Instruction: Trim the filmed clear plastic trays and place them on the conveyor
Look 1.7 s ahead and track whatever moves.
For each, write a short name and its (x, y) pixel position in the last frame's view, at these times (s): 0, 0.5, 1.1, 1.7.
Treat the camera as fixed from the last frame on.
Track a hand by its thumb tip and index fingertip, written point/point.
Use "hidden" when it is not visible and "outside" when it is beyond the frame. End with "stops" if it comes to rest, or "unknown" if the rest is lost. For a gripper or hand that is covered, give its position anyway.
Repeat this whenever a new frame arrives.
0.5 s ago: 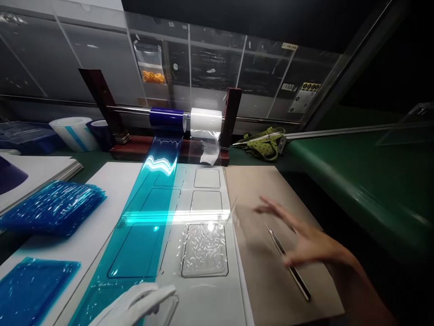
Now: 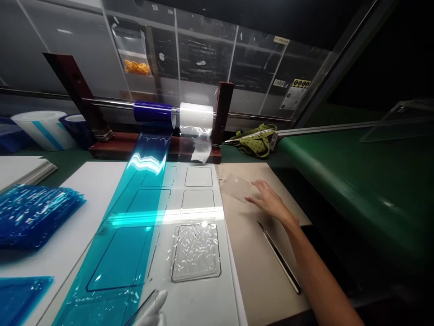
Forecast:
metal craft knife: (279, 257) (269, 278) outside outside
right hand: (248, 200)/(253, 188) (262, 273)/(252, 272) unknown

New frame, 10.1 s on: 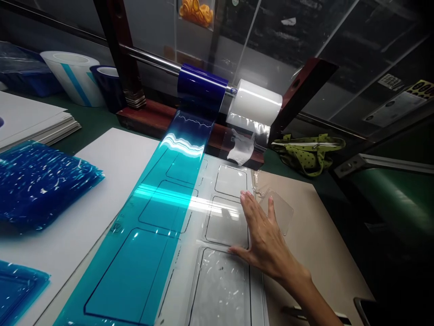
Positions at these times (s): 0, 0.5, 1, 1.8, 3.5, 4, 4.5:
small clear plastic tray: (278, 212) (278, 196) outside outside hidden hidden outside
right hand: (231, 240)/(241, 197) (264, 185)/(265, 187) unknown

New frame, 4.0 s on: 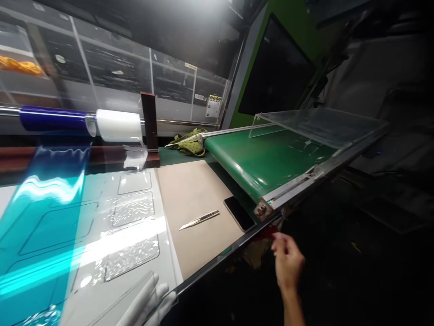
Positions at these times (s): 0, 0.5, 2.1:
small clear plastic tray: hidden (94, 317) (154, 319)
metal craft knife: (199, 220) (196, 220) (177, 307)
right hand: (278, 234)/(271, 234) (189, 220)/(189, 222) outside

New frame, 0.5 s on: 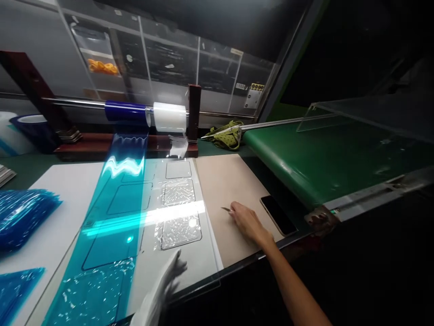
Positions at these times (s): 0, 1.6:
small clear plastic tray: (166, 276) (211, 295)
metal craft knife: (234, 213) (224, 290)
left hand: (194, 313)/(176, 251) (204, 272)/(222, 245)
right hand: (229, 212)/(228, 213) outside/(225, 319)

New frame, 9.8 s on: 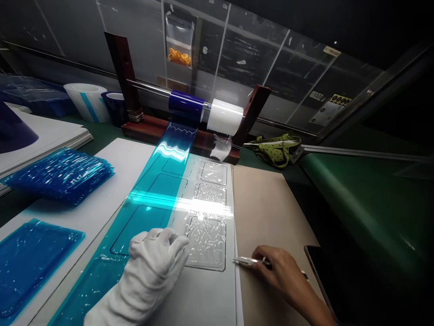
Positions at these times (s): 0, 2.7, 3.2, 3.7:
metal craft knife: (261, 264) (237, 184) (222, 179) (260, 208)
left hand: (178, 242)/(175, 241) (194, 178)/(190, 175) (181, 191)/(193, 184) unknown
right hand: (255, 261)/(254, 265) (220, 182)/(220, 185) (213, 177)/(212, 182) (248, 203)/(246, 207)

